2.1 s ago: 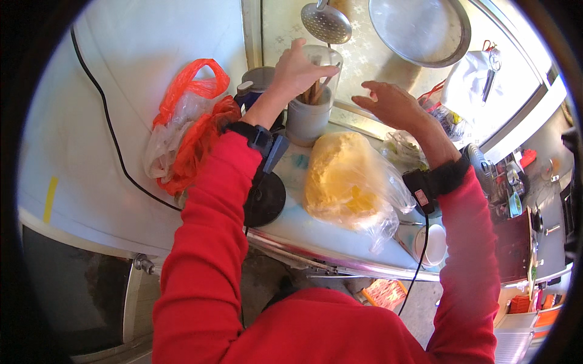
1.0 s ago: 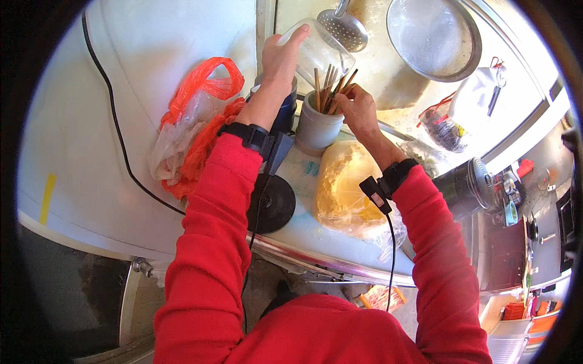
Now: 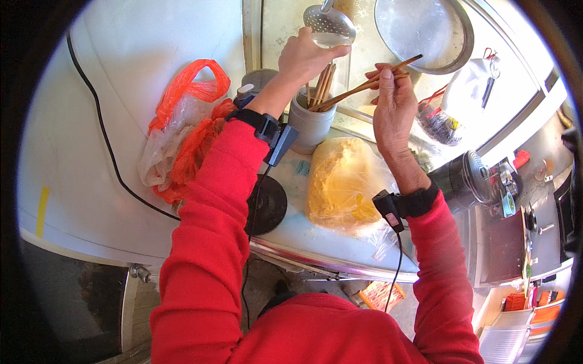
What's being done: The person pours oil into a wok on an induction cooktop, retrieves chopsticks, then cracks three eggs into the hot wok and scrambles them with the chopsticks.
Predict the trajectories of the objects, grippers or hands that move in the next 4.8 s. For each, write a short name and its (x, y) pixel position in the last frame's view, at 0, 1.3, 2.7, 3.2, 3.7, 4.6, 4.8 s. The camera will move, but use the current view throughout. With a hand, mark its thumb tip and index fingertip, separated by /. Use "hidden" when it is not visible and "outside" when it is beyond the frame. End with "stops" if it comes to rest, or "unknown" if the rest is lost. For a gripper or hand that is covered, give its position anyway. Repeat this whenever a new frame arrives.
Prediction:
clear plastic cover cup: (326, 62) (338, 84) hidden hidden hidden hidden hidden
pair of wooden chopsticks: (366, 86) (435, 176) (471, 339) (454, 355) (479, 339) (502, 286) (510, 267)
left hand: (350, 53)/(309, 34) (384, 100)/(348, 72) (464, 340)/(454, 345) (454, 356)/(449, 355) (487, 325)/(483, 324) (511, 254)/(508, 253) (508, 241)/(505, 240)
right hand: (385, 69)/(377, 69) (479, 131)/(452, 131) (498, 348)/(498, 342) (453, 360)/(457, 357) (475, 328)/(476, 326) (501, 284)/(499, 281) (509, 264)/(508, 260)

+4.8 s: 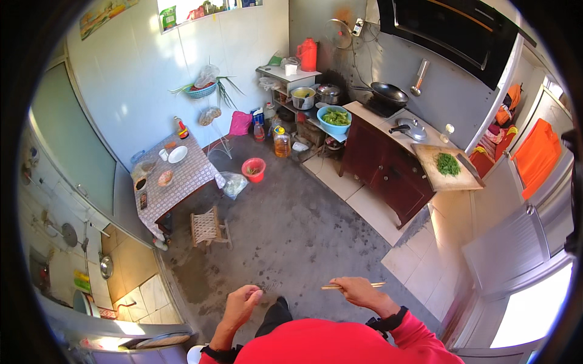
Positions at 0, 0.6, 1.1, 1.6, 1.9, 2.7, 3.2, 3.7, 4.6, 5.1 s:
pair of wooden chopsticks: (353, 286) (364, 210) (377, 163) (364, 131) (366, 112) (382, 115) (378, 110) (380, 108) (379, 120) (388, 130)
left hand: (259, 293)/(257, 291) (290, 168)/(290, 169) (319, 145)/(318, 149) (322, 126)/(322, 130) (322, 110)/(323, 115) (329, 110)/(327, 115) (354, 112)/(359, 103) (355, 114)/(360, 105) (333, 131)/(333, 128) (318, 131)/(316, 130)
right hand: (340, 288)/(332, 283) (357, 225)/(352, 222) (368, 178)/(363, 177) (360, 148)/(357, 147) (362, 128)/(360, 126) (386, 125)/(387, 119) (382, 127)/(381, 120) (381, 127)/(381, 122) (380, 135)/(376, 134) (393, 138)/(388, 134)

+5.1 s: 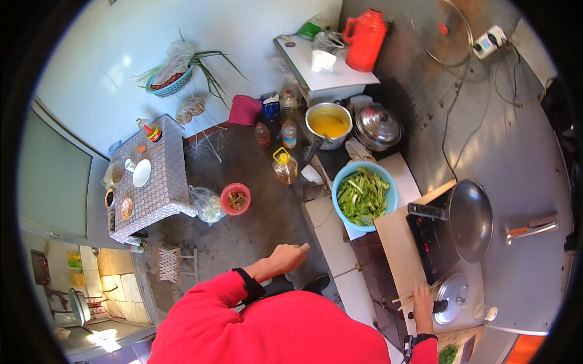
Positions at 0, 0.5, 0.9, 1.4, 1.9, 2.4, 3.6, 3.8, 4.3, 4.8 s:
pair of wooden chopsticks: (414, 298) (408, 286) hidden hidden hidden hidden hidden hidden hidden hidden
clear and red plastic egg bag: hidden hidden hidden hidden hidden hidden (313, 100) (324, 103) (333, 107) (336, 107)
left hand: (303, 257)/(304, 249) (261, 229)/(261, 218) (250, 178)/(246, 166) (250, 162)/(246, 156) (249, 135)/(248, 131) (249, 119)/(251, 116) (272, 133)/(270, 138) (274, 142)/(275, 149) stops
right hand: (417, 298)/(416, 288) (356, 280)/(358, 270) (334, 182)/(332, 170) (309, 140)/(307, 132) (274, 113)/(273, 109) (271, 103)/(274, 102) (306, 106)/(311, 107) (325, 100)/(333, 97) (331, 105)/(338, 111) (338, 105)/(345, 104)

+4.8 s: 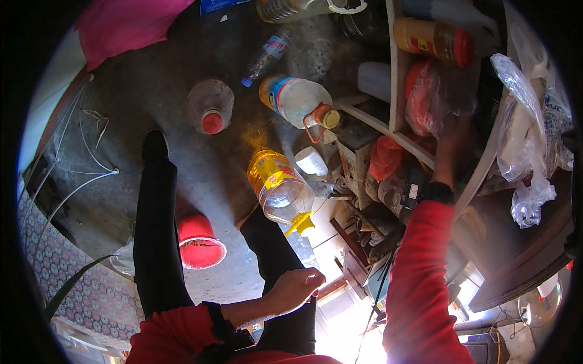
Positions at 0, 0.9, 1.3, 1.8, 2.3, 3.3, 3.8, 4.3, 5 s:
left hand: (323, 279)/(322, 283) (319, 275)/(318, 281) (317, 272)/(317, 279) (318, 268)/(318, 275) (317, 267)/(317, 273) (317, 261)/(317, 268) (317, 257)/(319, 264) (313, 245)/(315, 254) (246, 166)/(293, 163)

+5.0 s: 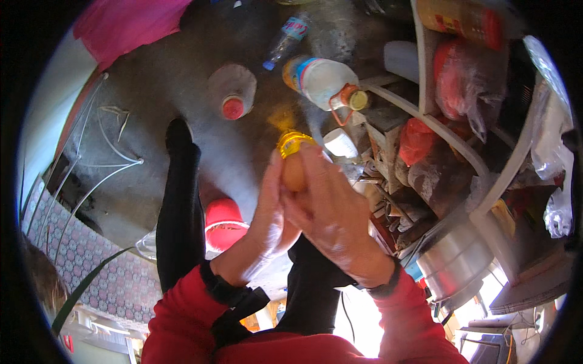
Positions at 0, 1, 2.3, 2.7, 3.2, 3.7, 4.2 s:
brown egg: (295, 172) (328, 208) (339, 214) (339, 214) (339, 214) (339, 214) (331, 209)
left hand: (269, 151)/(319, 147) (318, 177)/(347, 214) (335, 182)/(348, 219) (335, 183)/(348, 218) (334, 186)/(348, 219) (336, 183)/(348, 221) (328, 192)/(340, 209)
right hand: (286, 195)/(304, 142) (459, 99)/(461, 97) (472, 76)/(476, 72) (468, 80)/(473, 77) (468, 79)/(474, 79) (463, 83)/(471, 83) (427, 93)/(442, 96)

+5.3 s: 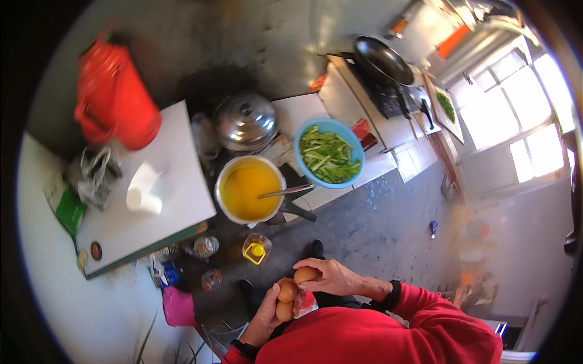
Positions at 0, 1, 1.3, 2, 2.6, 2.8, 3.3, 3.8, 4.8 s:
brown egg: (286, 290) (416, 169) (424, 140) (417, 112) (409, 105) (409, 103) hidden hidden (406, 105)
brown egg: (284, 310) (411, 182) (421, 151) (421, 123) hidden hidden hidden hidden (406, 105)
brown egg: (306, 276) (439, 182) (431, 146) (427, 126) (433, 122) (434, 122) (436, 122) (436, 122) (418, 119)
left hand: (274, 281)/(297, 283) (418, 163)/(415, 167) (425, 134)/(423, 141) (420, 109)/(415, 112) (413, 111)/(410, 104) (413, 112)/(410, 103) (413, 112)/(410, 100) (410, 109)/(407, 97) (418, 122)/(416, 120)
right hand: (304, 287)/(299, 268) (437, 185)/(434, 183) (431, 141)/(426, 144) (427, 121)/(421, 125) (433, 119)/(428, 122) (434, 120)/(429, 122) (435, 121)/(431, 122) (436, 121)/(432, 122) (418, 117)/(413, 119)

